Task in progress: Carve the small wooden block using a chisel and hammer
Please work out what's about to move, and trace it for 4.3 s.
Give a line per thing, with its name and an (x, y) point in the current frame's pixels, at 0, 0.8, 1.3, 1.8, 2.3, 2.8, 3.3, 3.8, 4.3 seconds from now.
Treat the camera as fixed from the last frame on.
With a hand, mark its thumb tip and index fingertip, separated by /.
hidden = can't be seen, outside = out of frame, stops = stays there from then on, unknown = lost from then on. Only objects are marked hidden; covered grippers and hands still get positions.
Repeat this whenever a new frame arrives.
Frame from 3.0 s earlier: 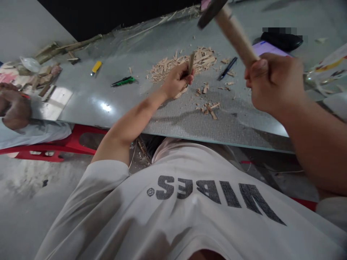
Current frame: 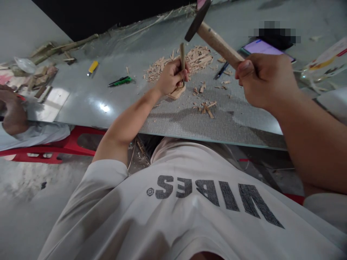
wooden-handled hammer: (216, 42) (213, 48) (215, 46) (216, 43) (218, 41) (227, 31) (227, 31) (216, 44) (215, 45)
left hand: (191, 65)/(185, 72) (196, 68)/(187, 74) (192, 69)/(187, 72) (191, 69)/(187, 73) (190, 69)/(187, 73) (190, 73)/(187, 73) (192, 61)/(188, 69) (195, 67)/(187, 74) (194, 70)/(187, 74)

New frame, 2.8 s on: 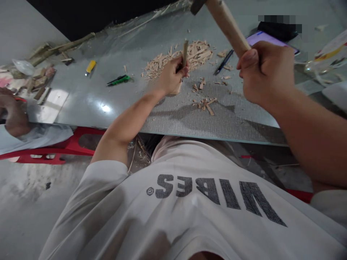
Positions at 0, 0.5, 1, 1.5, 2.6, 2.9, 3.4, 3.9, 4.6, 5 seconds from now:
wooden-handled hammer: (226, 23) (226, 23) (215, 37) (213, 38) (209, 51) (229, 21) (220, 39) (205, 72) (269, 20) (271, 24)
left hand: (188, 69)/(185, 70) (190, 56)/(187, 65) (193, 62)/(186, 70) (192, 66)/(185, 70) (190, 73)/(185, 75) (189, 75)/(187, 78) (188, 74)/(183, 76) (188, 74)/(183, 76) (190, 78)/(186, 78) (188, 74)/(186, 75)
right hand: (237, 52)/(236, 69) (240, 52)/(237, 69) (230, 60)/(233, 72) (229, 62)/(232, 72) (225, 66)/(231, 77) (237, 51)/(233, 73) (233, 54)/(238, 76) (228, 61)/(232, 84) (261, 35)/(252, 66) (283, 30)/(260, 60)

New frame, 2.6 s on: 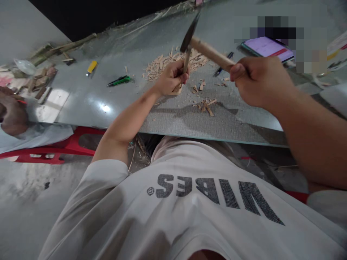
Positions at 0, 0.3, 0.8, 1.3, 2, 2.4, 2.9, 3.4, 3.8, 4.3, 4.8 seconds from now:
wooden-handled hammer: (209, 53) (228, 25) (220, 42) (205, 74) (267, 25) (270, 28) (219, 50) (250, 31) (237, 33) (224, 41) (222, 50)
right hand: (225, 68)/(231, 79) (236, 54)/(233, 75) (233, 57)/(237, 78) (228, 63)/(232, 85) (260, 39)/(252, 68) (281, 34)/(259, 63) (237, 51)/(240, 76) (271, 37)/(254, 71) (256, 46)/(244, 74) (241, 51)/(244, 78) (234, 55)/(244, 80)

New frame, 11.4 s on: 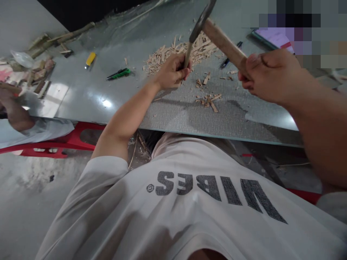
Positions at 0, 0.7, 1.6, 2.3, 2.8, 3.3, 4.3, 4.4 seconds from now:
wooden-handled hammer: (223, 43) (241, 17) (223, 37) (225, 35) (221, 40) (216, 43) (218, 42) (219, 40)
slim chisel: (187, 58) (181, 42) (174, 44) (181, 53) (187, 54) (185, 59) (179, 49) (178, 49)
small wooden block: (175, 84) (175, 84) (174, 77) (171, 81) (176, 87) (175, 88) (173, 77) (173, 77)
left hand: (193, 66)/(185, 70) (186, 48)/(179, 55) (179, 66)/(174, 58) (181, 75)/(183, 63) (189, 61)/(188, 59) (176, 94)/(185, 70) (185, 62)/(179, 59) (185, 55)/(179, 57)
right hand: (235, 49)/(243, 78) (250, 31)/(250, 66) (233, 48)/(235, 75) (235, 45)/(234, 75) (233, 48)/(231, 77) (228, 53)/(228, 80) (235, 51)/(229, 80) (238, 49)/(228, 80)

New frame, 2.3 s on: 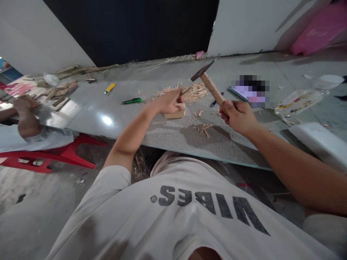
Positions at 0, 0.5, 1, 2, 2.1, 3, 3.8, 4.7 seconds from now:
wooden-handled hammer: (213, 89) (210, 91) (207, 92) (208, 92) (209, 92) (222, 81) (227, 58) (217, 70)
slim chisel: (183, 94) (187, 95) (185, 97) (182, 92) (181, 91) (184, 86) (195, 94) (193, 96)
left hand: (182, 108)/(184, 100) (188, 100)/(188, 98) (177, 121)/(185, 105) (186, 100)/(181, 97) (186, 96)/(181, 96) (190, 85)/(187, 97) (191, 105)/(189, 102) (186, 108)/(184, 107)
right hand: (219, 96)/(221, 113) (218, 97)/(219, 114) (215, 100)/(217, 116) (219, 100)/(217, 116) (221, 100)/(217, 116) (208, 107)/(222, 111) (190, 82)/(215, 73) (194, 90)/(206, 82)

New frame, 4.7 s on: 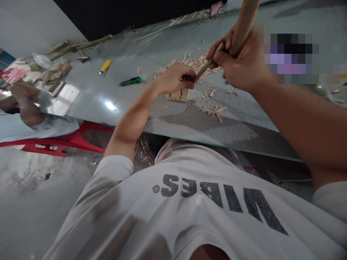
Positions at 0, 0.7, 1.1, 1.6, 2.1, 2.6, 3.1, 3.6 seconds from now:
wooden-handled hammer: (244, 23) (242, 26) (260, 14) (332, 11) (265, 28) (268, 22) (275, 19) (305, 20)
slim chisel: (204, 69) (205, 67) (204, 62) (204, 64) (204, 62) stops
left hand: (194, 86)/(191, 86) (202, 82)/(194, 83) (198, 77)/(196, 83) (200, 78)/(196, 85) (205, 77)/(195, 84) (204, 79)/(194, 83) (204, 77)/(197, 82) (205, 76)/(196, 81)
right hand: (206, 60)/(224, 46) (205, 59)/(226, 46) (215, 47)/(247, 42) (319, 37)/(289, 58) (271, 58)/(274, 70) (286, 59)/(270, 74) (287, 56)/(268, 70) (329, 27)/(295, 60)

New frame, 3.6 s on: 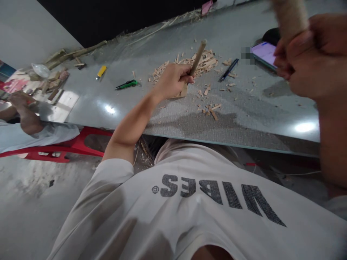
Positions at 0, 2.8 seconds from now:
wooden-handled hammer: (290, 16) (239, 32)
slim chisel: (197, 61) (188, 61)
right hand: (311, 22)/(286, 55) (241, 63)/(264, 72)

